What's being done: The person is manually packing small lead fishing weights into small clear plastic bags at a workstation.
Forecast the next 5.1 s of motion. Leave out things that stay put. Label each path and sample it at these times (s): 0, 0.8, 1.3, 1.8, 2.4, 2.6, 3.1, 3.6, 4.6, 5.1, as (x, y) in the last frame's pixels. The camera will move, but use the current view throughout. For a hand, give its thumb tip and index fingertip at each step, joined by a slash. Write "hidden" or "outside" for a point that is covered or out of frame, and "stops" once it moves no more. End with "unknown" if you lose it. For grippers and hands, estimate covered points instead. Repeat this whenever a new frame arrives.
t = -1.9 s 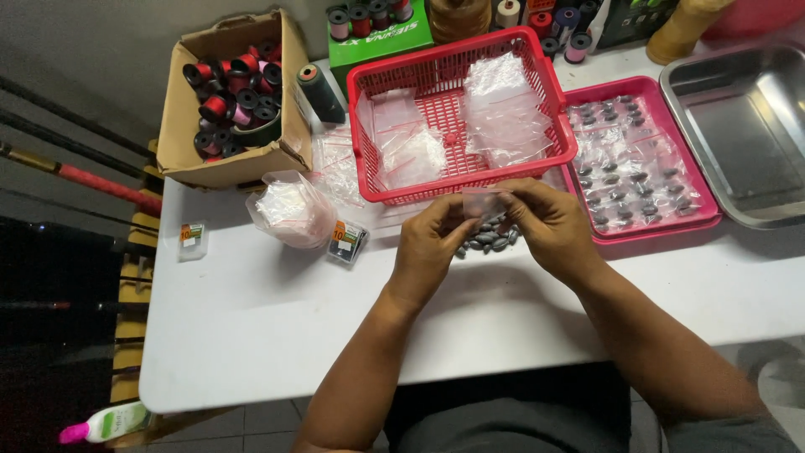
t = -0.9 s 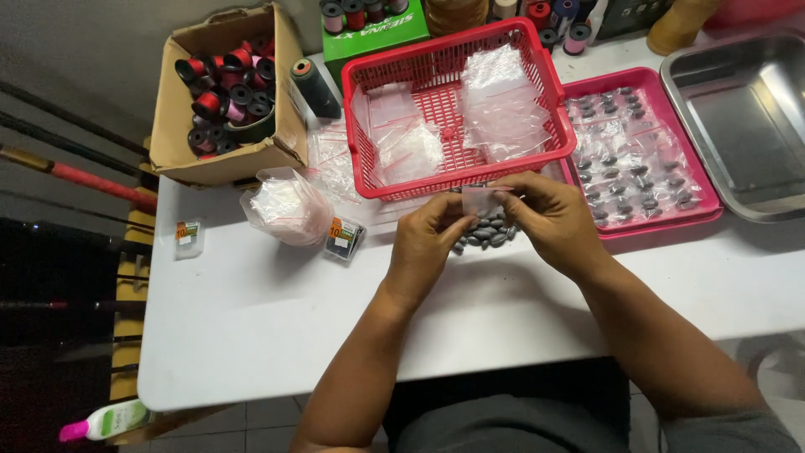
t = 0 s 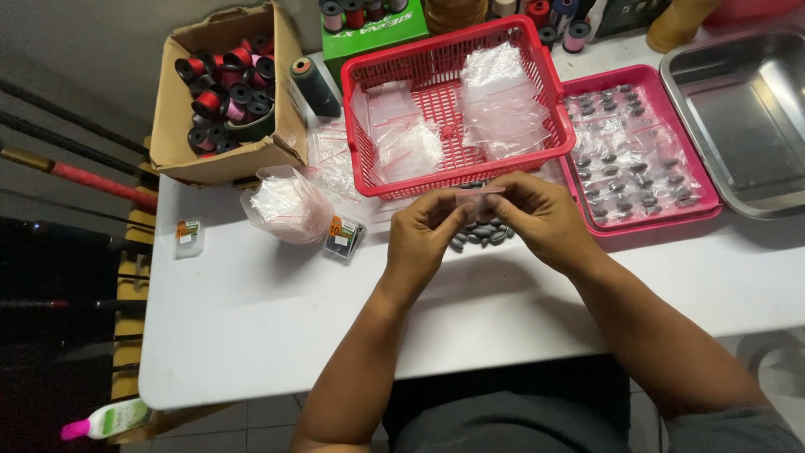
small clear zip bag with lead weight: (474, 204) (478, 214) (479, 217) (479, 212) (480, 207) (483, 214) (496, 223) (545, 195) (524, 203) (519, 211)
left hand: (478, 205)/(478, 194) (478, 208)/(481, 201) (472, 204)/(473, 202) (473, 209)/(470, 197) (478, 221)/(477, 216) (478, 218)/(479, 205) (482, 225)/(484, 212) (478, 225)/(475, 204) (508, 247)/(503, 224) (499, 233)/(500, 227)
right hand: (485, 200)/(478, 193) (482, 210)/(479, 200) (489, 205)/(490, 199) (493, 201)/(492, 198) (497, 202)/(497, 198) (493, 207)/(492, 203) (485, 227)/(481, 215) (545, 203)/(533, 198) (526, 214)/(509, 213) (527, 218)/(507, 217)

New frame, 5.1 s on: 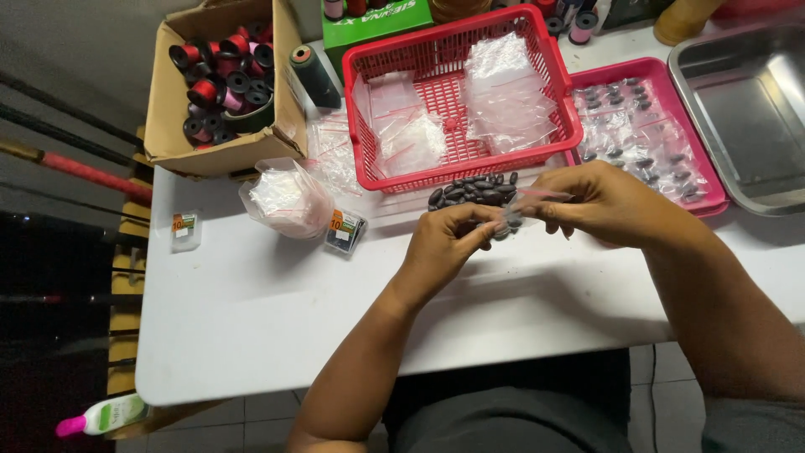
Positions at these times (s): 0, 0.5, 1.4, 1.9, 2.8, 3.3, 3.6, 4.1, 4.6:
small clear zip bag with lead weight: (523, 206) (514, 214) (656, 117) (656, 130) (641, 136) hidden hidden hidden hidden
left hand: (503, 229)/(504, 223) (523, 241)/(522, 236) (518, 243)/(517, 223) (519, 248)/(517, 226) (517, 252)/(515, 226) (519, 251)/(516, 226) stops
right hand: (532, 214)/(511, 213) (515, 213)/(515, 234) (676, 109)/(659, 109) (670, 118)/(649, 128) (665, 103)/(666, 82) (646, 158)/(637, 149) (646, 160)/(637, 147) (612, 190)/(619, 136) (605, 201)/(614, 147)

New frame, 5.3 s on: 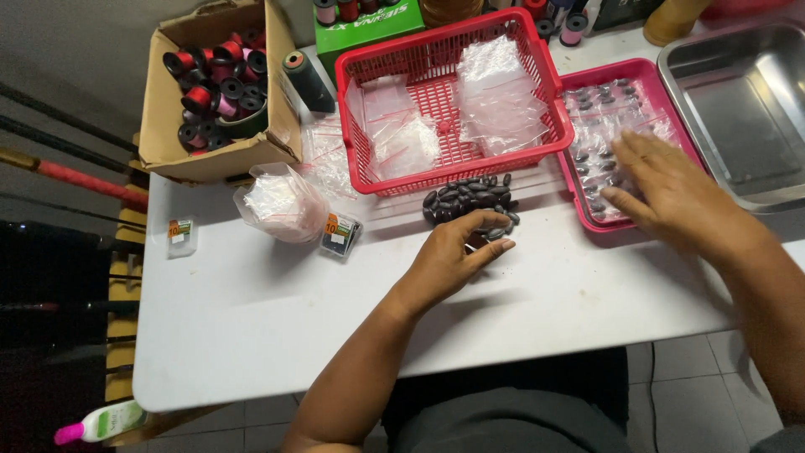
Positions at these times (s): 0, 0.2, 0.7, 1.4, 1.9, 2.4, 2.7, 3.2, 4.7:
small clear zip bag: hidden hidden hidden hidden hidden hidden hidden (434, 107) (508, 130)
left hand: (511, 246)/(511, 227) (511, 246)/(509, 229) (446, 174)/(443, 157) (422, 135)/(421, 119) (427, 116)/(430, 116) (416, 118)/(427, 119) (412, 103)/(418, 110) (410, 89)/(419, 85) (451, 112)/(454, 92)
right hand: (608, 191)/(617, 136) (675, 144)/(692, 71) (554, 141)/(545, 127) (540, 152)/(531, 149) (544, 147)/(535, 146) (541, 148)/(534, 148) (542, 148)/(535, 150) (543, 151)/(538, 147) (527, 143)/(531, 147)

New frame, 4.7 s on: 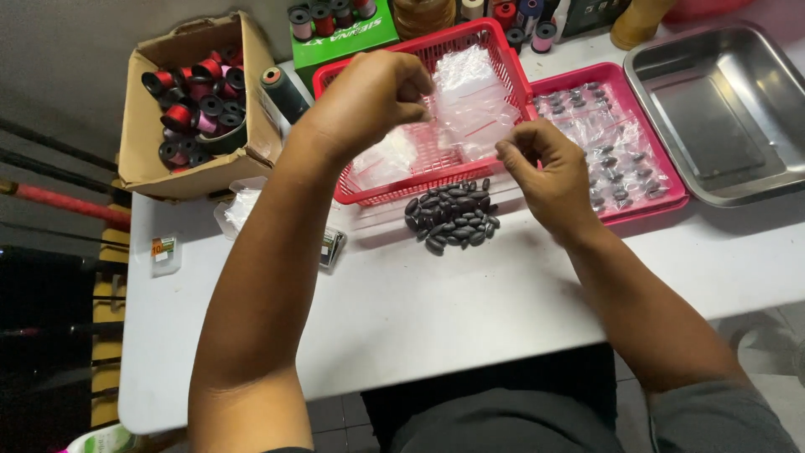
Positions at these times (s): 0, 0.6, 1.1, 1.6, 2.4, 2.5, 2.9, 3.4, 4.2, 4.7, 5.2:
small clear zip bag: (481, 136) (501, 163) (479, 173) (484, 182) (472, 181) (472, 181) (480, 181) (477, 174) (475, 182) (479, 181) (469, 188)
empty clear zip bag: (443, 111) (392, 132) (382, 148) hidden hidden hidden hidden hidden hidden hidden hidden
left hand: (426, 120)/(428, 100) (387, 114)/(396, 94) (485, 171)/(481, 165) (492, 211)/(485, 196) (458, 177)/(458, 171) (457, 177)/(457, 172) (466, 181)/(466, 184) (447, 169)/(451, 171) (479, 200)/(467, 175) (473, 197)/(465, 176) (440, 169)/(441, 177)
right hand: (500, 147)/(504, 151) (511, 151)/(519, 146) (486, 169)/(500, 171) (496, 165)/(494, 160) (492, 162)/(491, 158) (493, 161)/(493, 158) (505, 156)/(503, 181) (520, 159)/(519, 146) (494, 191)/(463, 189) (495, 185)/(466, 187) (488, 208)/(453, 205)

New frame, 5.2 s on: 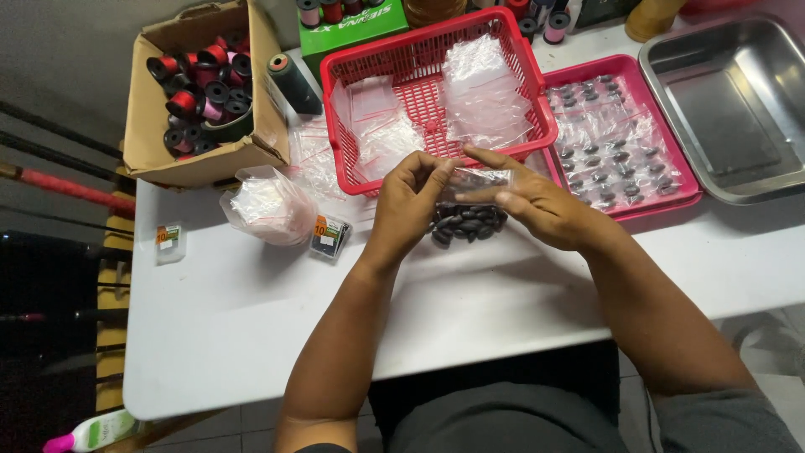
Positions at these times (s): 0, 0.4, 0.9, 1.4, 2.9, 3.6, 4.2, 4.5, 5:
small clear zip bag: (478, 181) (467, 176) (471, 174) (469, 201) (441, 183) (427, 180) stops
left hand: (449, 161)/(450, 170) (438, 151)/(439, 160) (476, 192)/(456, 146) (498, 230)/(486, 173) (419, 145)/(462, 153) (394, 140)/(450, 143) (389, 138)/(444, 140) (397, 139)/(447, 140) (398, 139)/(446, 140)
right hand: (497, 202)/(462, 198) (490, 204)/(465, 189) (486, 196)/(477, 183) (477, 225)/(461, 215) (511, 165)/(500, 157) (509, 188)/(506, 184) (482, 238)/(472, 223) (478, 234)/(470, 219) (479, 238)/(472, 238)

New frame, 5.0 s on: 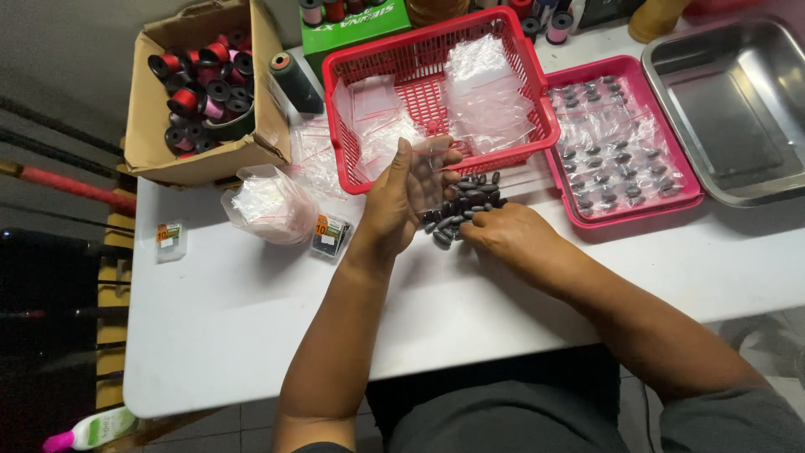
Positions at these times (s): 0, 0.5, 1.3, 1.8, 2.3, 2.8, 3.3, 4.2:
small clear zip bag: (428, 176) (430, 178) (436, 180) (463, 198) (479, 207) (476, 208) (497, 194) (488, 178)
gray oval lead weight: hidden hidden (460, 218) (507, 160) (497, 181) (482, 200) (489, 209) (492, 186)
left hand: (400, 138)/(448, 140) (405, 139)/(452, 139) (411, 141)/(458, 150) (446, 157)/(490, 173) (472, 172)/(506, 190) (470, 169)/(497, 190) (512, 225)/(511, 212) (485, 181)/(491, 173)
right hand: (480, 238)/(473, 237) (473, 232)/(467, 234) (467, 234)/(461, 228) (511, 171)/(504, 153) (501, 189)/(497, 182) (492, 198)/(488, 189) (513, 186)/(510, 180) (501, 189)/(500, 187)

